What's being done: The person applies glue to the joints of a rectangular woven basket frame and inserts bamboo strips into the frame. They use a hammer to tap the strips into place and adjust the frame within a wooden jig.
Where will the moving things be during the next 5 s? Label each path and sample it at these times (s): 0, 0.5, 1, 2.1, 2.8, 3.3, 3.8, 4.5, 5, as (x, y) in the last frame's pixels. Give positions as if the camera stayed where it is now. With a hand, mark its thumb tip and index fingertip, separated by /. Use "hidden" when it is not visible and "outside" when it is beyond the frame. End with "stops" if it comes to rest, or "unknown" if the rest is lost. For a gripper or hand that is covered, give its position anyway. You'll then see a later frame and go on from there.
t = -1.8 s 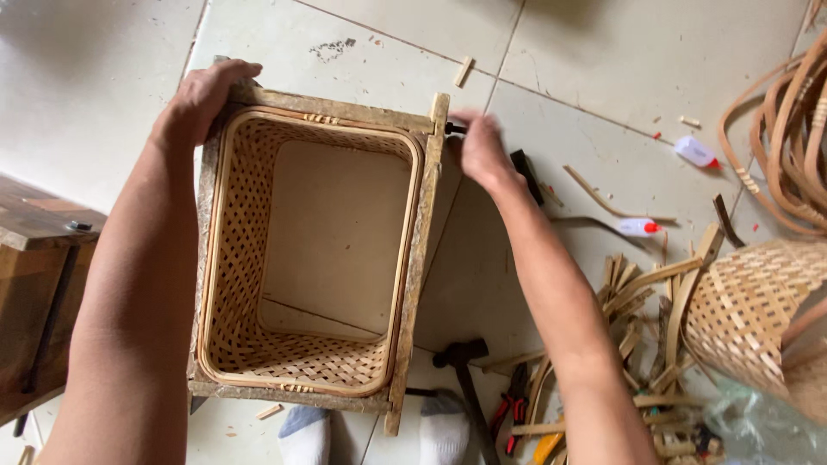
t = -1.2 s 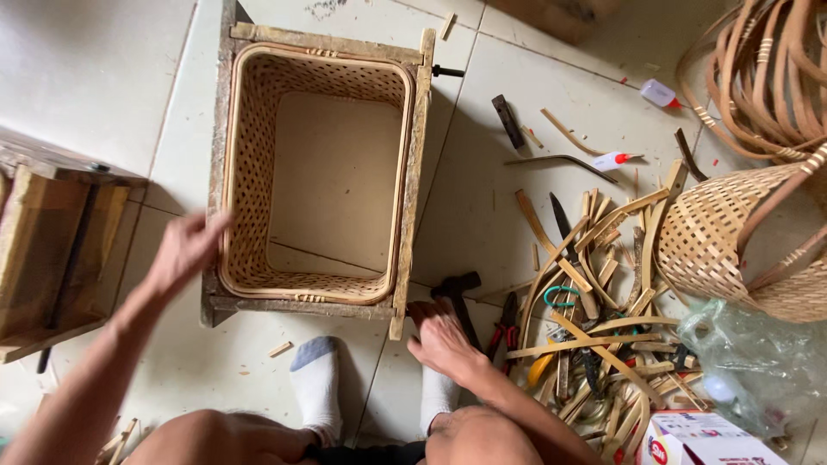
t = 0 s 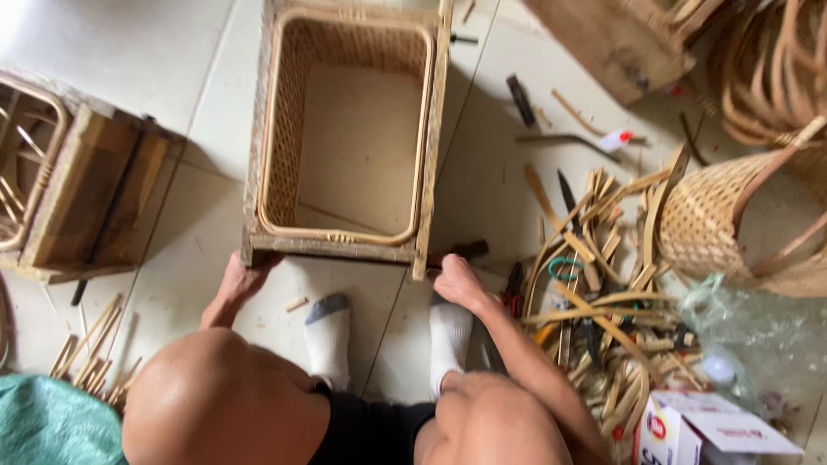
wooden jig with empty woven basket: (349, 129) (357, 123) (343, 112) outside outside outside outside hidden hidden
wooden jig with basket braced by bamboo strips: (620, 36) (620, 36) (620, 36) (620, 36) (620, 36) (620, 36) outside (438, 105) (446, 109)
short dark rectangular bar: (519, 99) (519, 99) (519, 99) (530, 93) (596, 244) hidden hidden hidden hidden
left hand: (280, 251)/(273, 246) (284, 246)/(276, 246) (284, 242)/(278, 239) (293, 144)/(267, 111) (337, 327)/(331, 294) (339, 332)/(333, 301) (347, 333)/(338, 301) (336, 153)/(313, 103) (337, 67)/(327, 67)
right hand: (442, 265)/(446, 267) (446, 258)/(451, 259) (431, 268)/(436, 249) (481, 71)/(500, 50) (602, 253)/(606, 254) outside outside (422, 195)/(432, 182) (465, 201)/(486, 177)

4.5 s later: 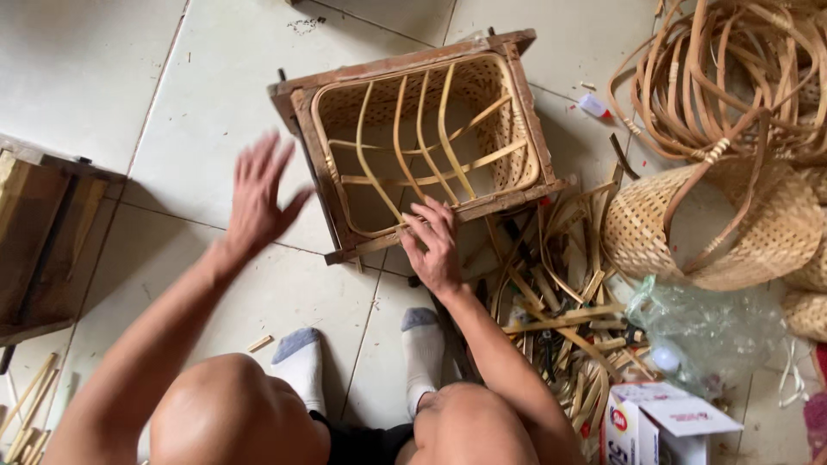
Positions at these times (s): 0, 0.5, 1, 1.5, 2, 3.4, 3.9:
wooden jig with basket braced by bamboo strips: (416, 145) (423, 148) (363, 180) (345, 180) (357, 173) (350, 155) (344, 160)
hammer: (464, 275) (464, 275) (460, 311) (479, 331) (454, 247) (312, 39) (197, 81)
left hand: (307, 191)/(282, 142) (302, 103)/(291, 102) (311, 274)/(284, 232) (331, 294)/(321, 259) (302, 286)/(334, 261) (271, 195)/(267, 179) (264, 233)/(261, 212)
right hand: (403, 230)/(410, 217) (445, 234)/(457, 208) (456, 310)/(464, 300) (482, 325)/(475, 328) (474, 237)/(474, 246) (366, 51)/(376, 70) (275, 93)/(277, 93)

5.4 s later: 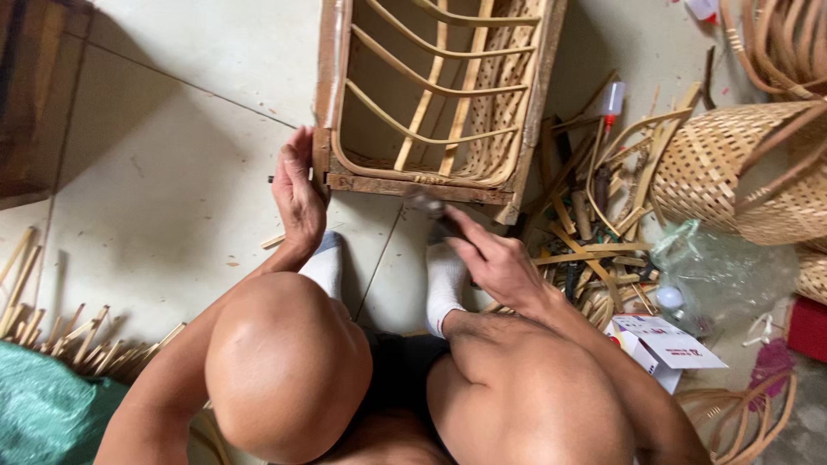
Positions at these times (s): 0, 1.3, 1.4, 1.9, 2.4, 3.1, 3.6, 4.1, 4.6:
wooden jig with basket braced by bamboo strips: (437, 71) (448, 36) (449, 33) (452, 28) (464, 30) (465, 47) (461, 34) (465, 22) outside
hammer: (465, 235) (593, 122) (604, 86) outside (408, 49) (507, 242) (493, 244) stops
small glue bottle with red nozzle: (612, 101) (612, 101) (612, 101) (612, 101) (612, 101) (612, 101) (612, 101) (646, 80) (525, 55)
left hand: (289, 152)/(306, 130) (354, 76)/(333, 42) (353, 76)/(332, 40) (348, 77)/(333, 47) (317, 92)/(336, 96) (406, 188)/(401, 154) (402, 183)/(401, 147) (397, 186)/(401, 144) (485, 98)/(471, 18)
right hand: (456, 249)/(452, 210) (586, 101)/(576, 82) (599, 59)/(595, 37) outside (392, 39)/outside (503, 264)/(514, 250) (623, 135)/(626, 131) (642, 74)/(648, 76) (559, 60)/(530, 41)

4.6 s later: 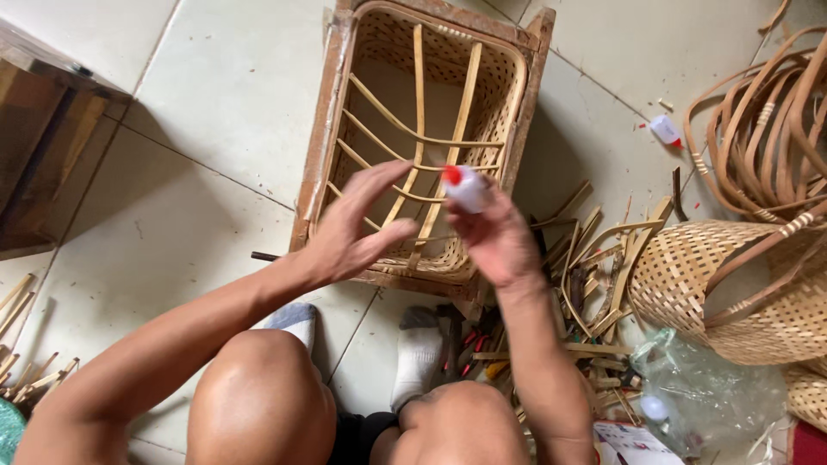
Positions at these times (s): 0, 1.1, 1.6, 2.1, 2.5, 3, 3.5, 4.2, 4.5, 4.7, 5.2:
small glue bottle with red nozzle: (464, 187) (480, 53) (443, 31) (437, 26) (438, 26) (434, 24) (452, 32) (476, 44) (511, 55) (511, 57) (533, 63)
left hand: (415, 231)/(408, 164) (351, 89)/(312, 46) (348, 94)/(324, 63) (348, 91)/(329, 80) stops
right hand: (486, 200)/(470, 176) (463, 73)/(476, 44) (444, 55)/(457, 44) (432, 46)/(449, 31) (435, 46)/(449, 27) (432, 44)/(447, 24) (448, 51)/(462, 24) (479, 58)/(490, 39) (507, 72)/(520, 53) (508, 72)/(520, 55) (530, 77)/(544, 57)

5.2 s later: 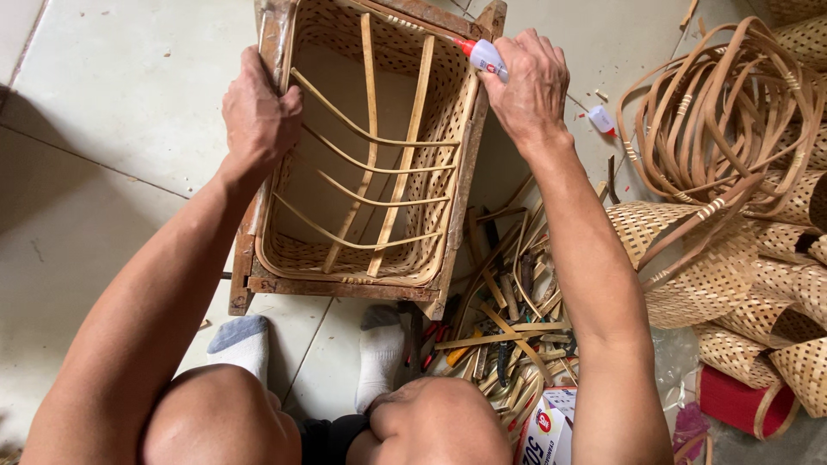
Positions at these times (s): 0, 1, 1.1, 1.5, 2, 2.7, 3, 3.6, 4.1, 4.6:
wooden jig with basket braced by bamboo strips: (362, 145) (365, 155) (368, 157) (365, 153) (364, 156) (365, 157) (364, 155) (367, 158) (371, 175) (374, 180)
small glue bottle with red nozzle: (486, 57) (482, 147) (483, 145) (478, 166) (468, 178) (462, 226) (460, 230) (472, 226) (459, 264) (456, 287)
left hand: (289, 89)/(264, 70) (284, 88)/(263, 64) (285, 89)/(264, 63) (285, 87)/(262, 67) (281, 87)/(259, 66) (277, 81)/(273, 92) (283, 77)/(275, 75) (283, 78)/(281, 89) (271, 211)/(249, 169) (277, 285)/(260, 239)
right hand: (484, 71)/(497, 52) (494, 141)/(471, 155) (493, 138)/(472, 153) (490, 163)/(468, 170) (480, 176)/(460, 183) (473, 224)/(454, 232) (472, 230)/(455, 234) (480, 228)/(462, 230) (465, 260)/(455, 272) (464, 287)/(452, 293)

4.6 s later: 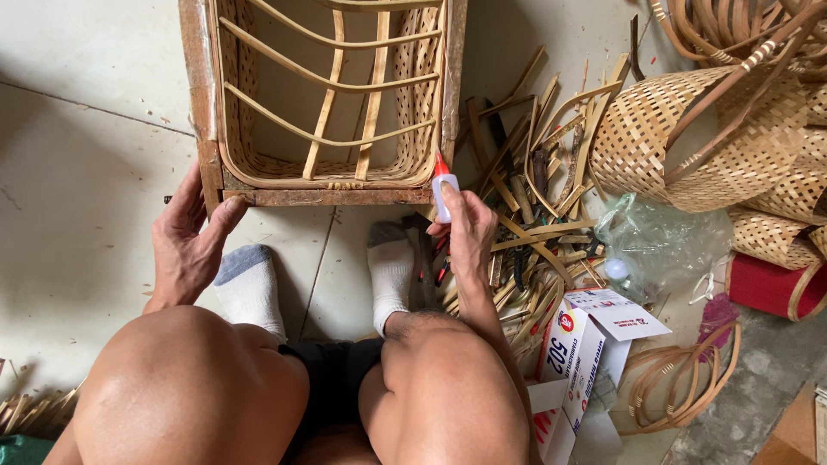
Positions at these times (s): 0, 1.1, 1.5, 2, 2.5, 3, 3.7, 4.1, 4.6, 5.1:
wooden jig with basket braced by bamboo strips: (331, 71) (338, 79) (336, 82) (334, 75) (336, 66) (335, 57) (334, 41) (326, 32) (336, 37) (338, 36)
small glue bottle with red nozzle: (445, 194) (452, 205) (450, 200) (417, 201) (383, 201) (345, 200) (307, 197) (285, 197) (227, 98) (198, 99)
right hand: (452, 191)/(441, 203) (450, 221)/(459, 189) (452, 216)/(457, 187) (423, 219)/(424, 188) (389, 217)/(388, 187) (357, 212)/(350, 186) (315, 211)/(308, 179) (293, 210)/(286, 182) (244, 71)/(215, 66) (210, 73)/(175, 66)

